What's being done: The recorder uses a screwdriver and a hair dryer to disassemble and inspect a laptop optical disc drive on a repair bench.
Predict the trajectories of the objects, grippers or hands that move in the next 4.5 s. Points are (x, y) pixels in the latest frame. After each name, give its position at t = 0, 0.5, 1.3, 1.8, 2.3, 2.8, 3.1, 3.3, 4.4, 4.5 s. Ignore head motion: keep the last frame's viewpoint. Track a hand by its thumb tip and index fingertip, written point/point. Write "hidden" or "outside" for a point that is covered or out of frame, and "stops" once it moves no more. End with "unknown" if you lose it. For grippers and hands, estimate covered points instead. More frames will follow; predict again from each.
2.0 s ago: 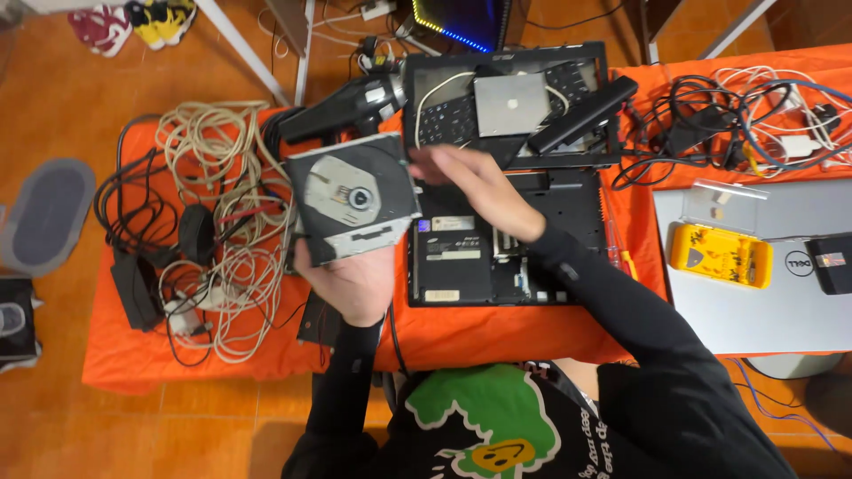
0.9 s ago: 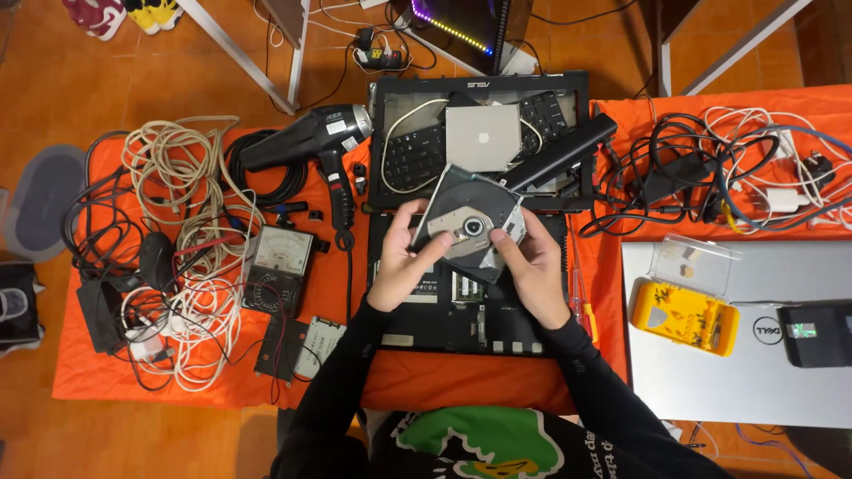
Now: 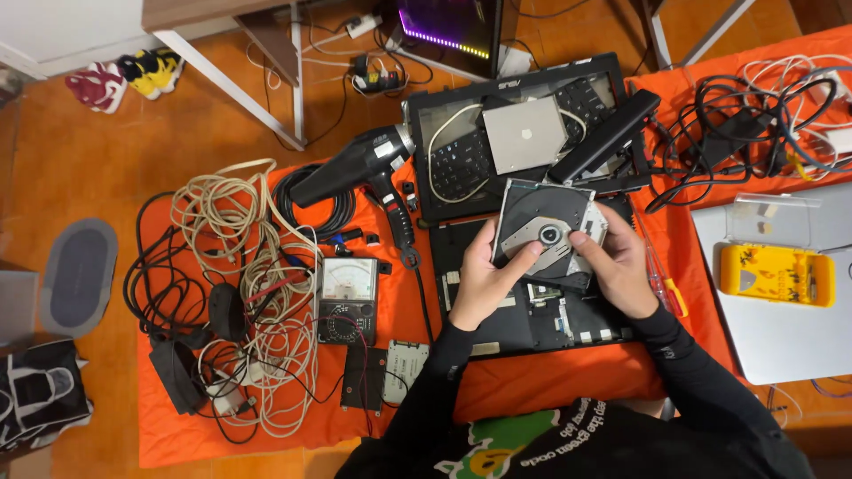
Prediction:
slim black and silver laptop optical disc drive: (547, 230) (541, 230) (539, 225) (537, 223) (541, 227) (543, 223) (539, 219) (538, 219) (528, 215) (528, 215)
left hand: (536, 246)/(530, 216) (528, 250)/(524, 220) (535, 249)/(524, 220) (533, 246)/(521, 217) (532, 253)/(520, 219) (531, 255)/(522, 215) (529, 255)/(517, 212) (529, 252)/(515, 211) (523, 249)/(507, 210) (524, 248)/(508, 211)
right hand: (576, 237)/(575, 205) (571, 237)/(570, 205) (563, 240)/(559, 209) (560, 236)/(558, 203) (564, 241)/(560, 207) (569, 235)/(568, 200) (567, 237)/(565, 203) (565, 239)/(561, 206) (559, 245)/(549, 220) (559, 245)/(549, 220)

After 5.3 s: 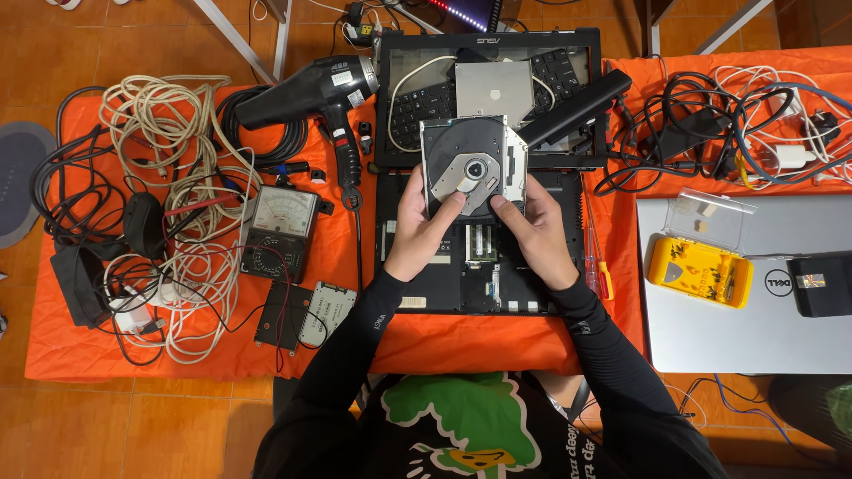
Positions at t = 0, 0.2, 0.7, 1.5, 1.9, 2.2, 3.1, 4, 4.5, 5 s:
slim black and silver laptop optical disc drive: (471, 165) (470, 167) (468, 169) (467, 171) (467, 171) (468, 171) (470, 166) (431, 151) (439, 165) (454, 169)
left hand: (460, 196)/(452, 155) (462, 195)/(452, 156) (461, 193)/(453, 164) (461, 192)/(451, 163) (461, 194)/(451, 163) (460, 194)/(451, 167) (459, 196)/(452, 162) (422, 172)/(407, 140) (435, 181)/(427, 161) (415, 177)/(434, 168)
right hand: (495, 201)/(491, 177) (494, 202)/(491, 178) (491, 205)/(490, 176) (489, 208)/(488, 178) (490, 208)/(488, 179) (491, 207)/(489, 180) (495, 198)/(492, 172) (601, 273)/(615, 255) (477, 197)/(471, 169) (465, 211)/(458, 181)

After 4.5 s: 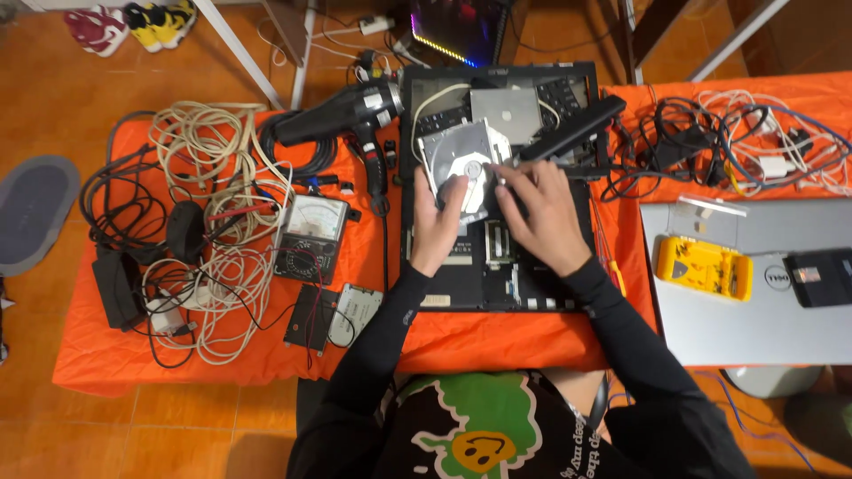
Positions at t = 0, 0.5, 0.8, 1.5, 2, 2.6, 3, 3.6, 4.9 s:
slim black and silver laptop optical disc drive: (465, 166) (479, 169) (482, 171) (490, 174) (482, 167) (484, 170) (493, 178) stops
left hand: (461, 179)/(453, 163) (444, 175)/(458, 170) (450, 178)/(462, 173) (459, 178)/(466, 172) (453, 176)/(460, 175) (455, 175)/(463, 174) (463, 180)/(471, 178) stops
right hand: (500, 192)/(496, 167) (489, 206)/(483, 178) (504, 196)/(501, 169) (506, 194)/(503, 166) (502, 197)/(500, 171) (505, 198)/(505, 173) (500, 204)/(496, 178) (502, 201)/(498, 177) (505, 199)/(502, 175)

